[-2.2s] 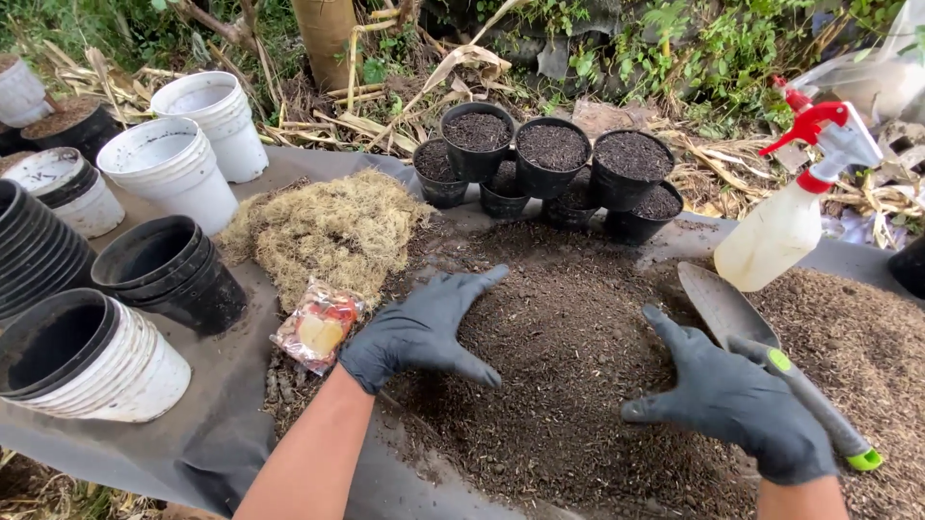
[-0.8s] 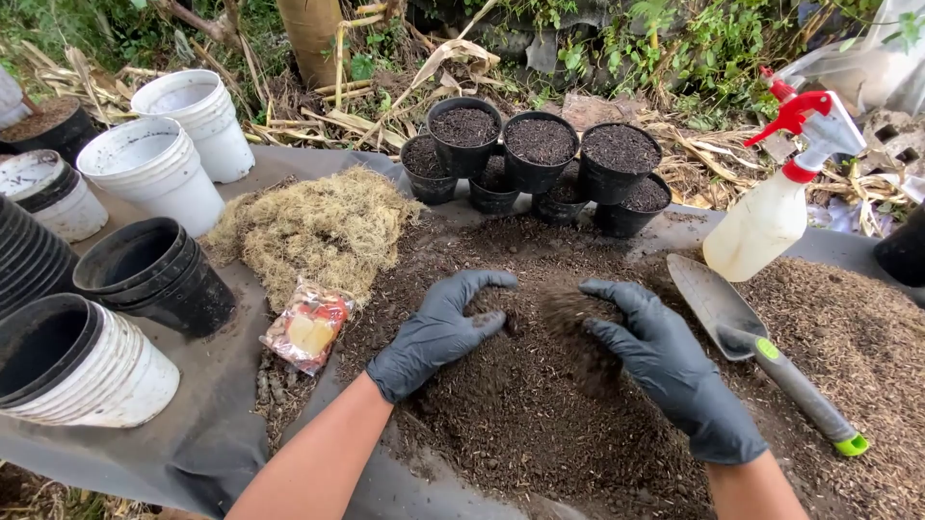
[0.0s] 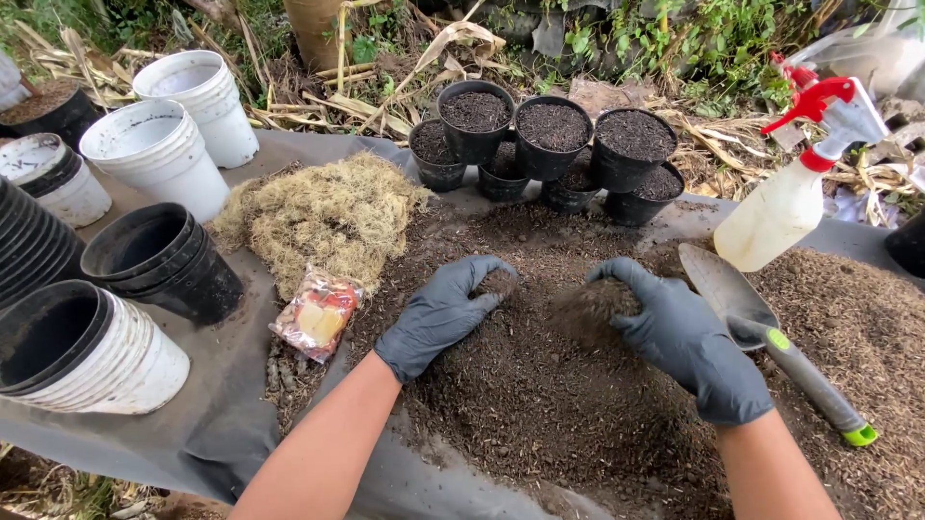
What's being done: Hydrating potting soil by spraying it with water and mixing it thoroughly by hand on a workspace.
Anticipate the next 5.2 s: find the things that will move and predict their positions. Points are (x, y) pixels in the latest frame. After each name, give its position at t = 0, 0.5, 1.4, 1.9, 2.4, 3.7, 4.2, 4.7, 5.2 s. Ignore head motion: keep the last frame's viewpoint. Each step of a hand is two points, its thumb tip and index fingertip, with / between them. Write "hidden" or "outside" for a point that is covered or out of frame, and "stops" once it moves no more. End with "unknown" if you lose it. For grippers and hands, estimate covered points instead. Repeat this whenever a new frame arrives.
pile of dark potting soil: (556, 361) (553, 352) (557, 343) (543, 339) (550, 348) (555, 363) (561, 352) (558, 356) (544, 350)
left hand: (513, 290)/(524, 269) (491, 271)/(502, 246) (464, 256)/(501, 252) (473, 255)/(504, 249) (492, 276)/(507, 250) (510, 316)/(517, 279) (505, 277)/(484, 226) (519, 271)/(520, 236) (535, 334)/(536, 259)
right hand: (611, 318)/(595, 272) (580, 414)/(556, 350) (493, 368)/(458, 350) (569, 461)/(538, 414) (582, 340)/(572, 295) (620, 340)/(609, 301) (639, 305)/(635, 263) (599, 293)/(578, 257) (542, 309)/(541, 274)

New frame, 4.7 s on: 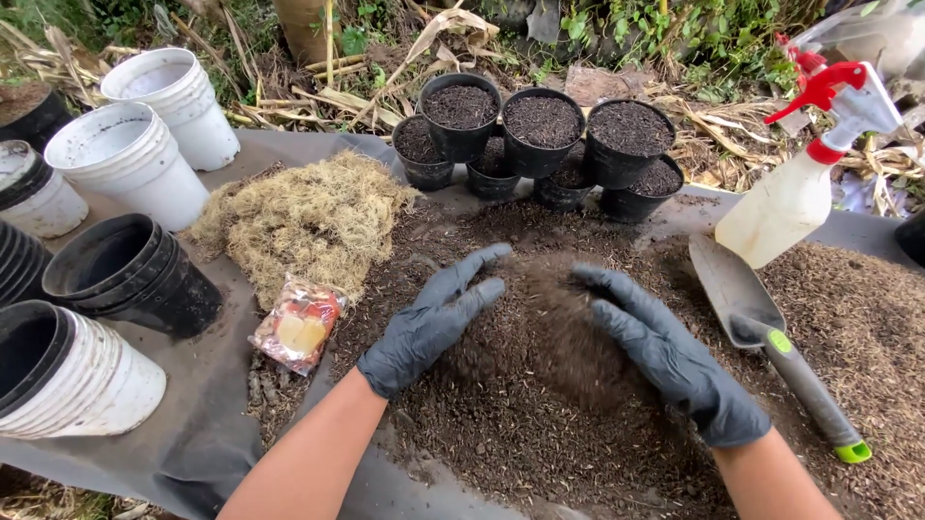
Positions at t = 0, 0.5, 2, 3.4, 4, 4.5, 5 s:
pile of dark potting soil: (549, 368) (536, 361) (541, 365) (531, 367) (543, 362) (552, 368) (542, 348)
left hand: (505, 280)/(508, 241) (525, 346)/(526, 264) (495, 290)/(506, 261) (465, 276)/(485, 271) (484, 284)/(499, 257) (508, 357)/(519, 272) (465, 247)/(462, 220)
right hand: (591, 301)/(570, 261) (533, 316)/(532, 278) (501, 394)/(476, 345) (543, 349)/(529, 336) (531, 401)/(494, 379) (588, 392)/(608, 287) (549, 261)/(548, 238)

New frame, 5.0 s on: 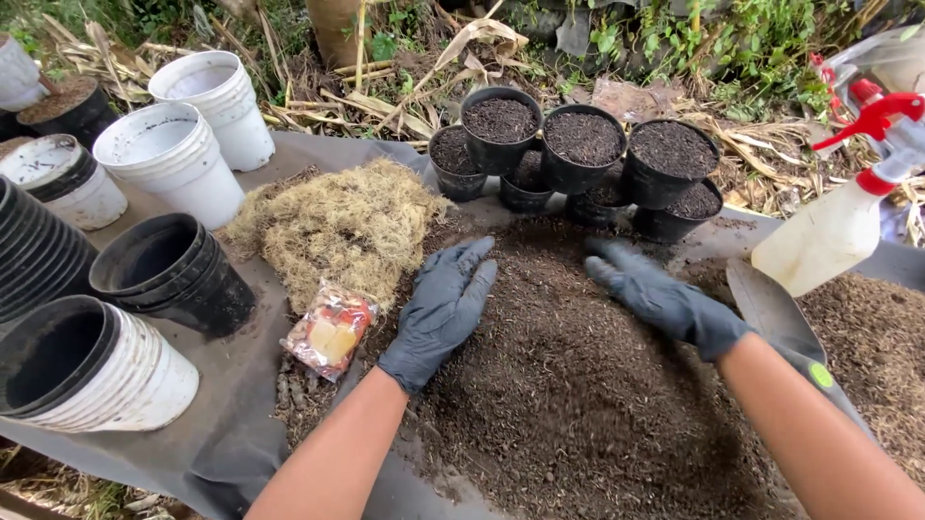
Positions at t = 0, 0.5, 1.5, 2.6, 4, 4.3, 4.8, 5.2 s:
pile of dark potting soil: (571, 368) (576, 388) (581, 391) (572, 394) (575, 389) (580, 392) (573, 391) (572, 394)
left hand: (499, 262)/(495, 235) (582, 386)/(568, 274) (523, 336)/(529, 337) (537, 313)/(539, 273) (528, 366)/(561, 319) (547, 338)/(546, 309) (504, 296)/(496, 315) (505, 286)/(516, 266)
right hand: (582, 281)/(579, 257) (584, 406)/(552, 320) (648, 360)/(646, 334) (625, 380)/(598, 333) (630, 363)/(596, 312) (641, 351)/(631, 334) (633, 360)/(610, 354) (603, 427)/(581, 377)

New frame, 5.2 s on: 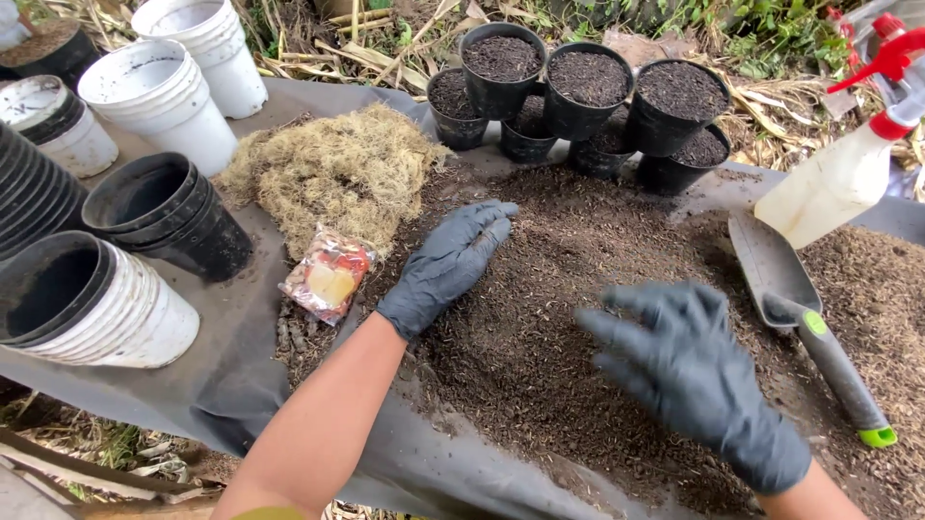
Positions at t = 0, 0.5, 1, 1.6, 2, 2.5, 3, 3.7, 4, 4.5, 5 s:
pile of dark potting soil: (571, 332) (579, 324) (595, 322) (580, 324) (577, 325) (585, 331) (582, 340) (566, 335) (573, 335) (592, 350) (593, 330)
left hand: (506, 227)/(518, 209) (501, 211)/(522, 214) (499, 203)/(523, 222) (519, 231)/(494, 207) (534, 240)/(498, 221) (521, 215)/(527, 185) (563, 188)/(551, 160) (571, 184)/(572, 159) (590, 190)/(586, 203) (577, 199)/(590, 214) (525, 202)/(552, 202)
right hand: (600, 363)/(580, 314) (548, 355)/(493, 347) (453, 346)/(434, 319) (691, 266)/(691, 249) (632, 272)/(674, 260) (663, 216)/(658, 198) (613, 228)/(605, 210) (601, 208)/(584, 190) (600, 184)/(586, 183) (642, 264)/(614, 246) (548, 492)/(499, 457)

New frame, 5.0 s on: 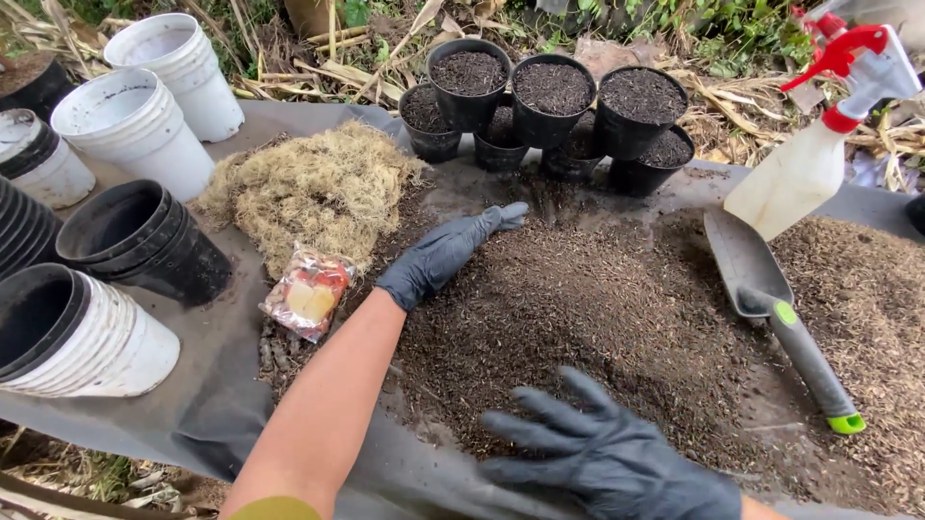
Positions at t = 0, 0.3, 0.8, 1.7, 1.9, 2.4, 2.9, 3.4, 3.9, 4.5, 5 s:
left hand: (499, 211)/(527, 209) (496, 211)/(542, 230) (497, 226)/(501, 215) (503, 326)/(512, 213) (527, 348)/(541, 227) (510, 274)/(543, 192) (548, 330)/(554, 233) (499, 234)/(499, 190) (509, 228)/(536, 197) (573, 301)/(568, 237) (531, 285)/(534, 237)
right hand: (535, 495)/(485, 463) (481, 402)/(434, 390) (601, 349)/(570, 312) (590, 348)/(603, 220) (585, 352)/(578, 232) (600, 296)/(608, 222) (563, 342)/(576, 245) (576, 209)/(563, 194) (576, 273)/(562, 234) (575, 318)/(572, 252) (598, 291)/(584, 237)

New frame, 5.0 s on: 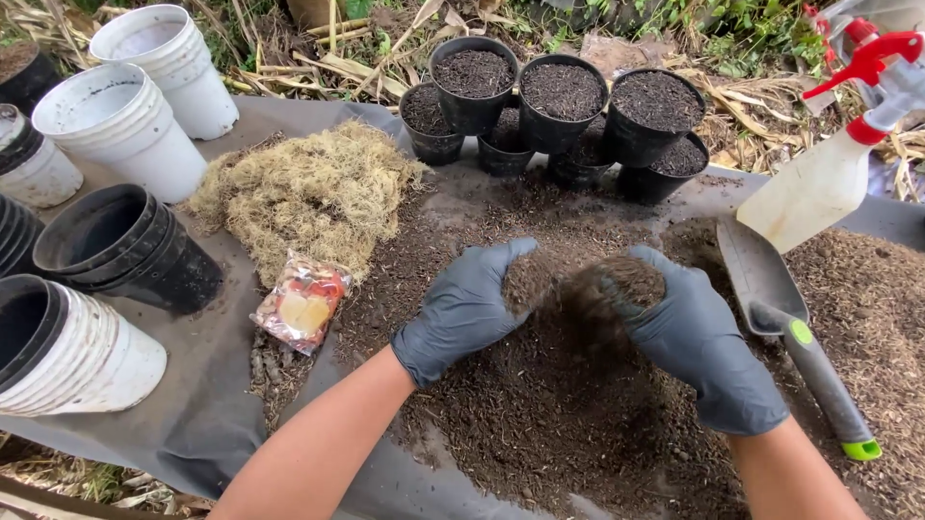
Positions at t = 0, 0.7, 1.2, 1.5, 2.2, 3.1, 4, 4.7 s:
pile of dark potting soil: (564, 361) (553, 357) (544, 355) (539, 366) (554, 361) (565, 349) (552, 348) (566, 367)
left hand: (533, 303)/(537, 252) (501, 240)/(514, 217) (505, 250)/(526, 231) (493, 238)/(526, 239) (484, 225)/(521, 242) (493, 328)/(437, 256) (540, 203)/(540, 175) (566, 338)/(559, 250)
right hand: (603, 312)/(589, 255) (535, 383)/(515, 303) (643, 319)/(610, 254) (581, 352)/(543, 313) (519, 379)/(468, 359) (688, 303)/(687, 270) (589, 217)/(583, 210) (584, 369)/(567, 284)

